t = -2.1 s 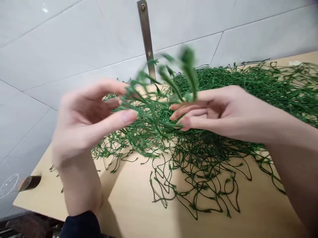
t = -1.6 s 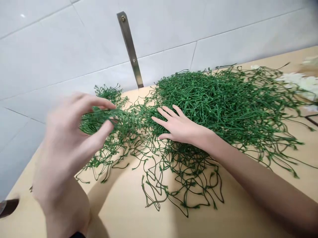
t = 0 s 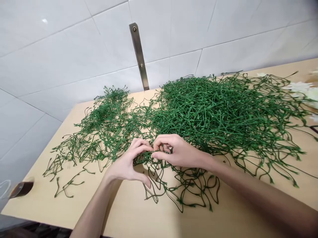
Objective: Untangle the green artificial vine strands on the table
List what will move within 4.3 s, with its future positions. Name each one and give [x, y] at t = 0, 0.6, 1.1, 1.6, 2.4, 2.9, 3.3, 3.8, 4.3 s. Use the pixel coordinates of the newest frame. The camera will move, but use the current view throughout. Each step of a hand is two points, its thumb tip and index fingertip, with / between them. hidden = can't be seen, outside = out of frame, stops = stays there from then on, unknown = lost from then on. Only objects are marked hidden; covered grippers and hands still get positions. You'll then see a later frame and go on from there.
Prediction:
small bunch of green artificial vine strands: [151, 159] [152, 163] [147, 163] [146, 161] [148, 153] [150, 155] [148, 157] stops
left hand: [153, 176]/[154, 154] [154, 153]/[152, 160] [153, 152]/[146, 163] [152, 151]/[150, 167] [153, 160]/[133, 158] [145, 144]/[144, 145] [147, 144]/[146, 146] [153, 148]/[147, 154] [158, 159]/[150, 165]
right hand: [152, 156]/[156, 156] [151, 160]/[158, 162] [150, 158]/[161, 165] [149, 151]/[153, 164] [150, 166]/[174, 155] [162, 133]/[153, 152] [152, 159]/[155, 158] [155, 160]/[157, 157] [153, 161]/[155, 160]

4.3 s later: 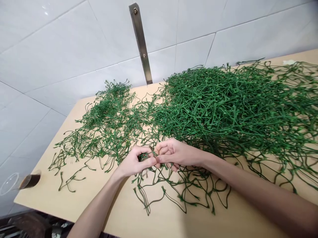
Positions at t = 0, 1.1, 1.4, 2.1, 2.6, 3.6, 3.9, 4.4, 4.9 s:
small bunch of green artificial vine strands: [148, 157] [148, 151] [147, 153] [150, 151] [150, 151] [151, 155] [152, 157] [152, 160] [144, 147]
left hand: [159, 160]/[151, 166] [154, 160]/[135, 159] [137, 138]/[141, 151] [147, 144]/[149, 142] [144, 143]/[143, 140] [155, 154]/[151, 160] [158, 163]/[145, 162] [165, 179]/[142, 162] [138, 140]/[135, 149]
right hand: [153, 163]/[156, 160] [149, 166]/[175, 155] [157, 143]/[162, 163] [151, 154]/[156, 153] [160, 137]/[154, 149] [153, 155]/[160, 168] [152, 152]/[166, 160] [155, 190]/[173, 161] [150, 164]/[168, 161]

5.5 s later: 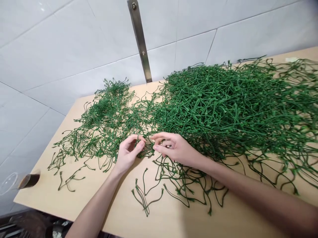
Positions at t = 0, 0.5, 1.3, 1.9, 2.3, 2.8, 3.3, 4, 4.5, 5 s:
small bunch of green artificial vine strands: [146, 147] [147, 146] [146, 145] [150, 153] [150, 154] [150, 154] [150, 154] [131, 145] [139, 144] [147, 147]
left hand: [143, 142]/[145, 142] [145, 142]/[145, 140] [142, 140]/[141, 137] [151, 149]/[150, 148] [153, 152]/[151, 152] [156, 153]/[155, 149] [157, 161]/[146, 166] [139, 139]/[128, 151] [137, 135]/[141, 136] [147, 142]/[145, 143]
right hand: [153, 147]/[150, 143] [152, 150]/[161, 159] [151, 158]/[157, 162] [157, 130]/[156, 146] [151, 151]/[156, 162] [154, 155]/[158, 165] [149, 164]/[169, 158] [152, 161]/[177, 147] [153, 141]/[159, 159] [152, 153]/[156, 154]

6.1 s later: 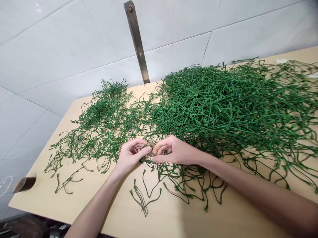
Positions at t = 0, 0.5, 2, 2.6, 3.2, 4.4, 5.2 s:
small bunch of green artificial vine strands: [148, 153] [147, 154] [138, 147] [143, 146] [140, 144] [142, 143] [140, 151]
left hand: [151, 148]/[147, 147] [156, 153]/[148, 161] [128, 135]/[132, 147] [142, 143]/[145, 143] [133, 136]/[136, 136] [138, 142]/[138, 140] [139, 146]/[137, 150]
right hand: [151, 164]/[155, 160] [153, 154]/[156, 156] unknown

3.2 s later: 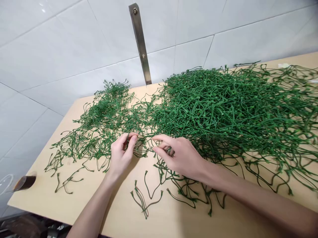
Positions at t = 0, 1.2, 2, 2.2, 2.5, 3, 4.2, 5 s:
small bunch of green artificial vine strands: [142, 145] [144, 144] [143, 152] [146, 156] [148, 156] [147, 155] [151, 164] [138, 148]
left hand: [135, 137]/[138, 137] [140, 143]/[140, 141] [142, 147]/[139, 151] [148, 153]/[144, 156] [151, 155]/[147, 158] [153, 155]/[146, 165] [168, 186]/[137, 167] [135, 140]/[136, 148]
right hand: [155, 147]/[151, 143] [156, 149]/[151, 149] [154, 150]/[152, 150] [150, 162]/[152, 160] [152, 162]/[157, 168] [151, 157]/[165, 164] [156, 191]/[173, 160] [152, 149]/[156, 164]

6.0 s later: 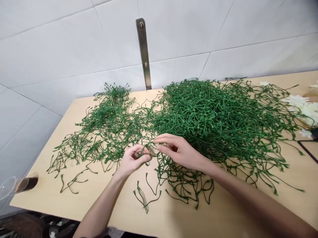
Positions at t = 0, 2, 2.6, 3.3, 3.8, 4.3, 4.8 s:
small bunch of green artificial vine strands: [147, 147] hidden [146, 154] [146, 152] [147, 157] [147, 154] [150, 155]
right hand: [158, 147]/[155, 148] [152, 160]/[157, 161] [149, 162]/[152, 164] [152, 150]/[152, 155] [152, 163]/[154, 167] [151, 176]/[151, 173] unknown

